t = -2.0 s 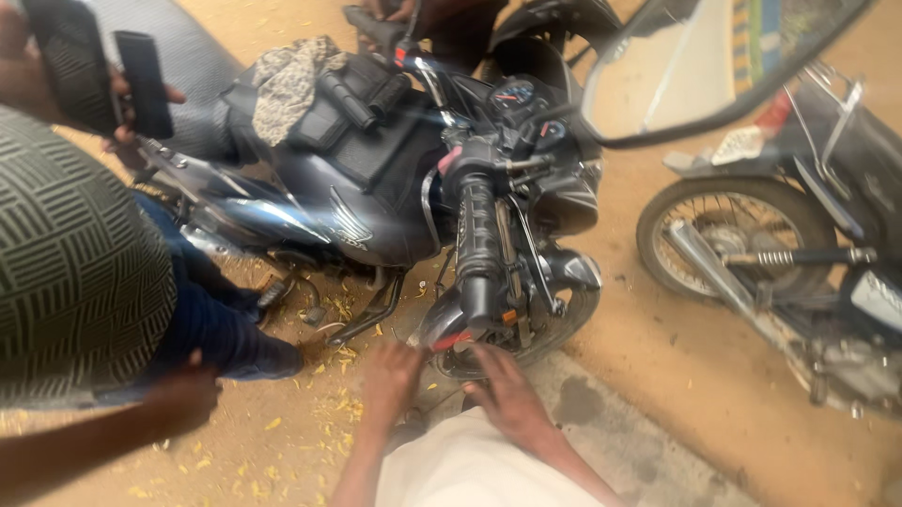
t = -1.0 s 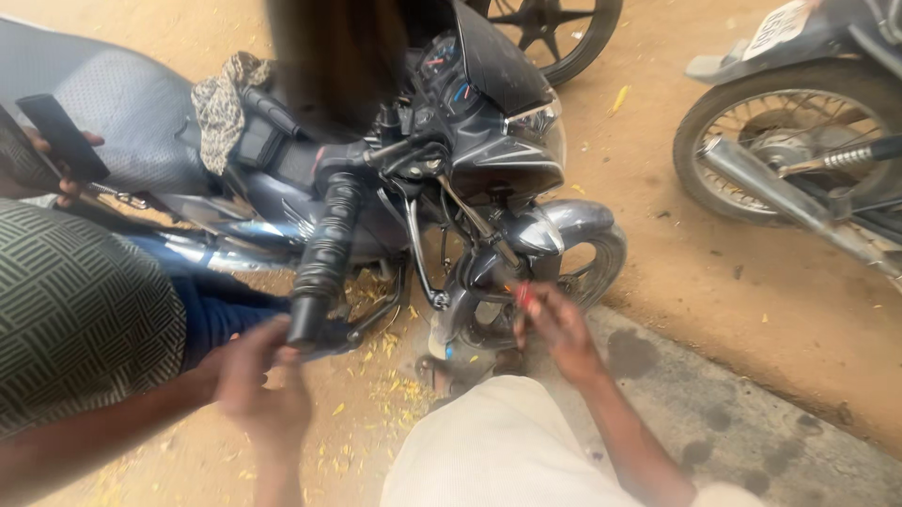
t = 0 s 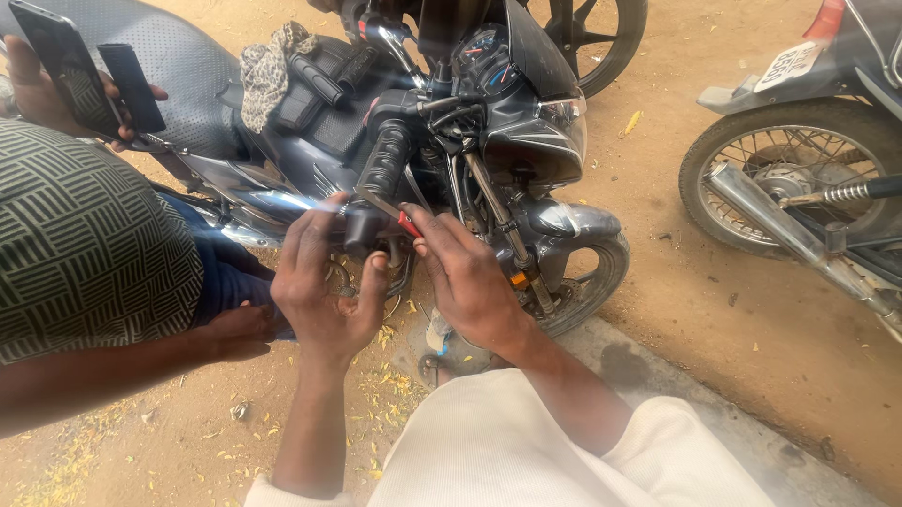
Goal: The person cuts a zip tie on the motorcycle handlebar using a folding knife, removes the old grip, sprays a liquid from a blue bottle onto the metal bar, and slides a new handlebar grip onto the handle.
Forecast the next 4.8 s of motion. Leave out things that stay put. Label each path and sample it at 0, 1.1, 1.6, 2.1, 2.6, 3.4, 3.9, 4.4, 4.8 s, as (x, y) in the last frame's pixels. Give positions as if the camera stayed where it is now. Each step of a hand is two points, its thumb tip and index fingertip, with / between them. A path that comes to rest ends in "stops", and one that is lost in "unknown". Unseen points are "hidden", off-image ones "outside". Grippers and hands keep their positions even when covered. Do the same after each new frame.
red-handled folding knife: (402, 218) (415, 240) (412, 236) (410, 232) (409, 219) (477, 183) (459, 159) (433, 135) (398, 137)
left hand: (375, 251)/(337, 199) (420, 251)/(373, 186) (419, 226)/(379, 174) (404, 213)/(360, 164) (415, 221)/(354, 172) (358, 291)/(380, 234) (357, 195)/(420, 187) (402, 162)/(437, 171) (406, 173)/(440, 183)
right hand: (418, 248)/(407, 200) (432, 260)/(413, 228) (426, 252)/(412, 218) (419, 246)/(399, 221) (416, 243)/(413, 203) (486, 199)/(478, 149) (473, 170)/(444, 135) (424, 132)/(432, 112) (395, 143)/(405, 126)

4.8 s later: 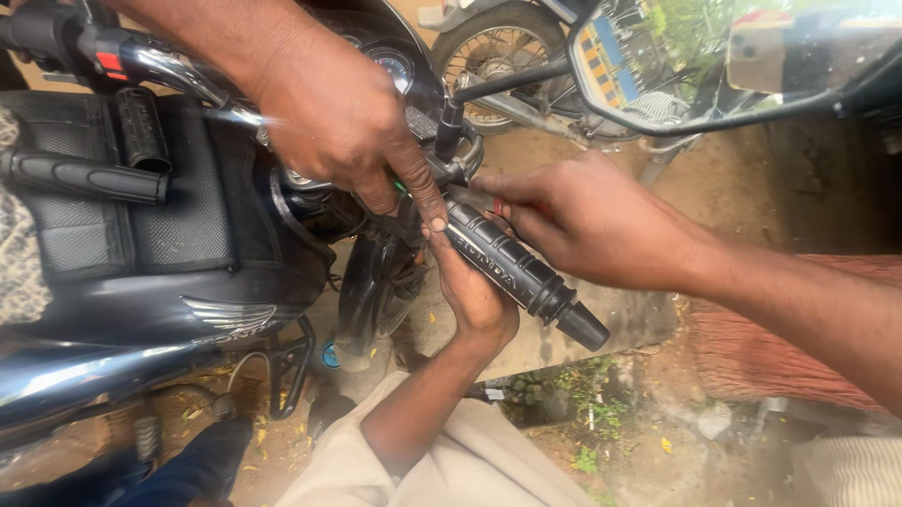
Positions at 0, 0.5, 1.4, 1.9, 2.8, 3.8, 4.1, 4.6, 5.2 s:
red-handled folding knife: (495, 206) (447, 241) hidden hidden hidden hidden hidden hidden hidden
left hand: (426, 230)/(474, 216) (429, 245)/(472, 215) (419, 246)/(474, 223) (421, 248)/(473, 226) (414, 258)/(457, 211) (414, 256)/(473, 234) (428, 258)/(477, 213) (447, 265)/(488, 244) (456, 273)/(498, 256)
right hand: (516, 216)/(478, 189) (509, 274)/(469, 222) (493, 271)/(452, 222) (483, 256)/(450, 220) (491, 275)/(437, 219) (488, 263)/(440, 218) (504, 282)/(443, 231) (515, 285)/(458, 221) (510, 295)/(454, 237)

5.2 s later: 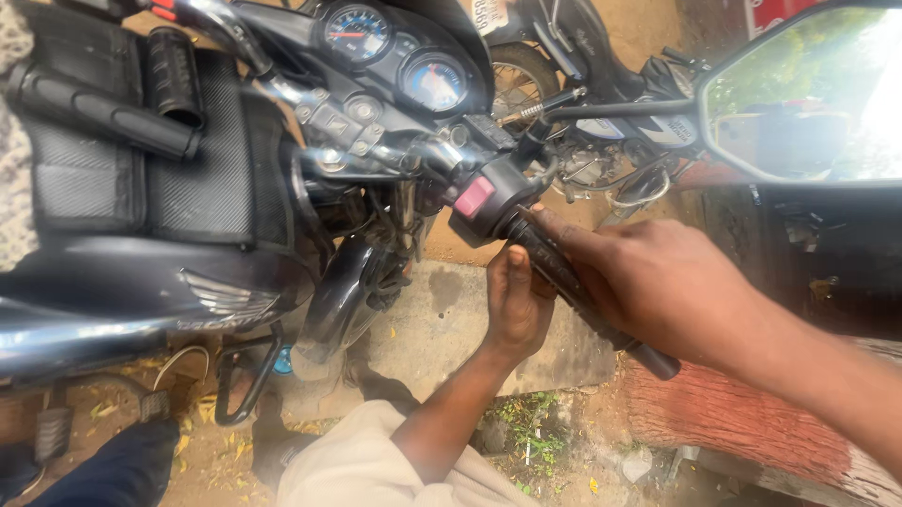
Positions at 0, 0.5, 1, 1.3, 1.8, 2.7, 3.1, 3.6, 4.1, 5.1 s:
left hand: (512, 260)/(549, 253) (511, 256)/(547, 256) (514, 257)/(553, 247) (521, 257)/(559, 249) (531, 262)/(569, 267) (527, 260)/(563, 260) (528, 266)/(563, 267) (538, 264)/(576, 269) (546, 266)/(578, 274) (525, 256)/(567, 241)
right hand: (581, 282)/(536, 219) (596, 277)/(537, 214) (604, 275)/(547, 208) (599, 264)/(549, 207) (618, 289)/(564, 210) (603, 270)/(547, 214) (617, 282)/(556, 220) (592, 292)/(600, 248) (626, 299)/(583, 230) (701, 353)/(633, 276)

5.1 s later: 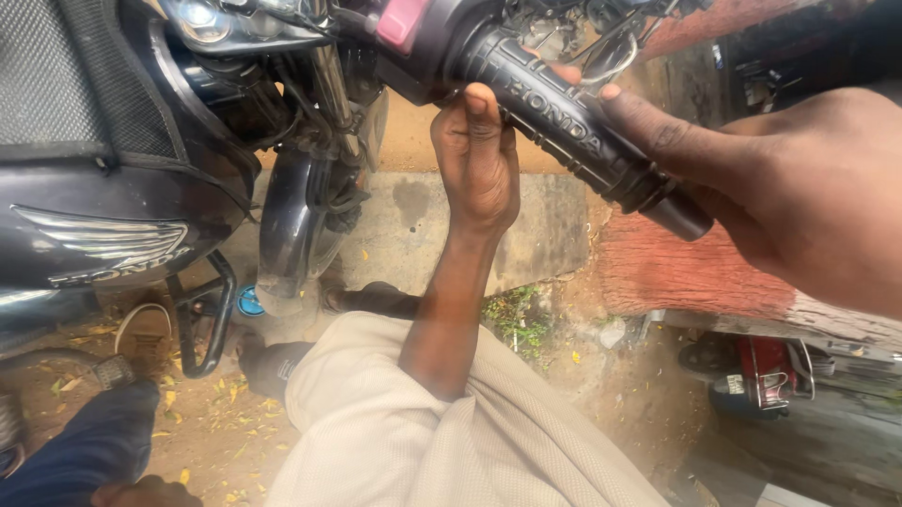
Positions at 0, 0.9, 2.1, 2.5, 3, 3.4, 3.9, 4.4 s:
red-handled folding knife: (599, 93) (610, 143) (587, 143) (565, 143) (697, 118) (630, 99) (628, 67) (635, 77)
left hand: (476, 106)/(527, 82) (463, 112)/(513, 79) (436, 101)/(480, 73) (440, 118)/(487, 95) (456, 172)/(432, 144) (588, 209)/(545, 147) (587, 183)/(515, 134) (465, 111)/(463, 150)
right hand: (696, 189)/(612, 109) (761, 258)/(644, 161) (653, 210)/(595, 152) (680, 200)/(598, 143) (704, 124)/(683, 107) (639, 111)/(617, 31) (633, 119)/(608, 90) (503, 135)/(477, 190)

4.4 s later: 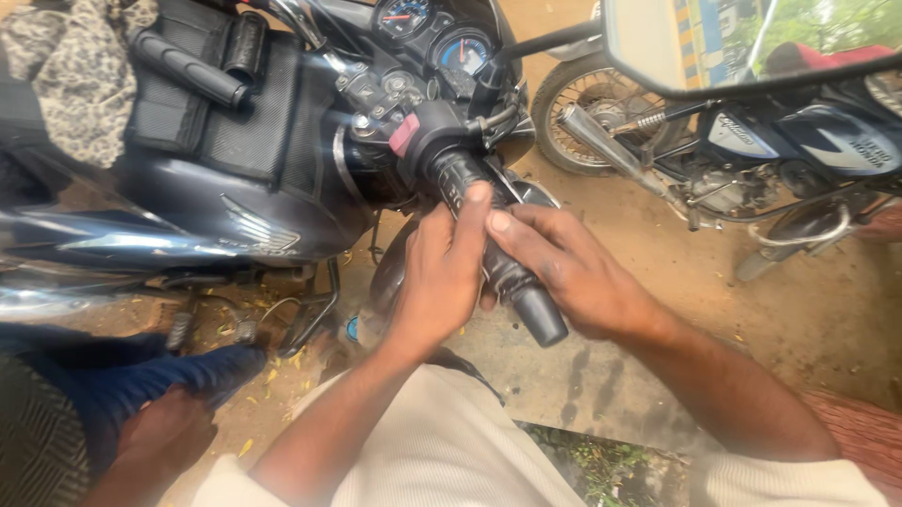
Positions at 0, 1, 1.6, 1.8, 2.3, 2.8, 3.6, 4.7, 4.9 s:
red-handled folding knife: (640, 207) (660, 228) (606, 272) (574, 324) (508, 298) (512, 352) (483, 295) (497, 296) (496, 299)
left hand: (476, 194)/(491, 226) (499, 247)/(469, 241) (463, 238)/(497, 219) (452, 228)/(511, 198) (459, 246)/(511, 215) (464, 256)/(513, 213) (459, 225)/(509, 193) (464, 237)/(515, 203) (468, 238)/(517, 206)
right hand: (502, 220)/(485, 260) (669, 243)/(688, 188) (620, 307)/(621, 248) (579, 338)/(627, 319) (499, 342)/(505, 310) (497, 422)/(521, 365) (464, 305)/(494, 291) (470, 326)/(517, 297) (471, 326)/(520, 295)

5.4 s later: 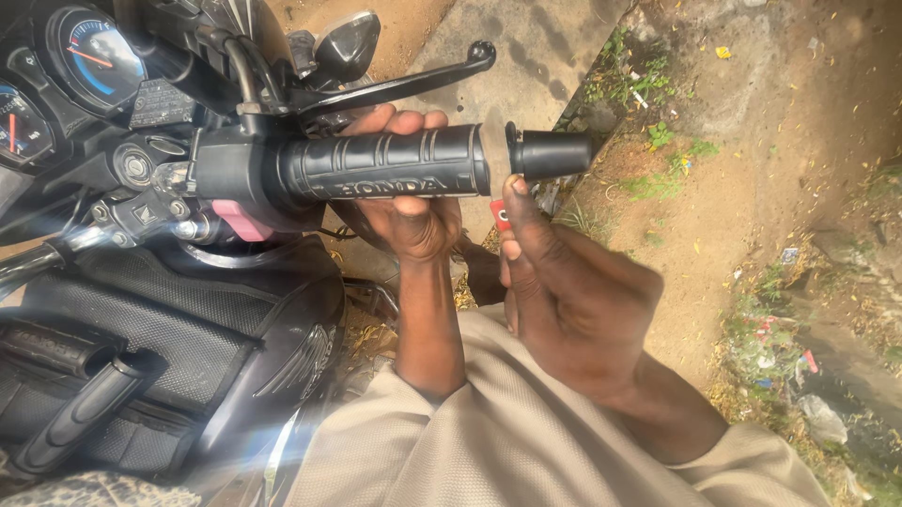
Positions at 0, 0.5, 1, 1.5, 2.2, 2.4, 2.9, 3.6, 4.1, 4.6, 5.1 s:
red-handled folding knife: (500, 206) (487, 166) (499, 194) (495, 175) (490, 177) (485, 156) (485, 146) (482, 163) (471, 165) (447, 176) (453, 202)
left hand: (408, 203)/(379, 114) (403, 200)/(374, 117) (402, 203)/(376, 115) (403, 195)/(379, 111) (388, 189)/(354, 100) (383, 179)/(350, 94) (394, 169)/(357, 82) (394, 161)/(352, 77) (378, 164)/(333, 87) (355, 173)/(320, 98) (369, 193)/(333, 112)
right hand: (511, 235)/(512, 178) (515, 198)/(487, 131) (522, 213)/(501, 156) (521, 224)/(547, 155) (526, 208)/(500, 169) (530, 187)/(493, 170) (525, 183)/(495, 160) (509, 191)/(481, 159) (508, 194)/(477, 164) (485, 214)/(459, 177) (470, 224)/(459, 184)

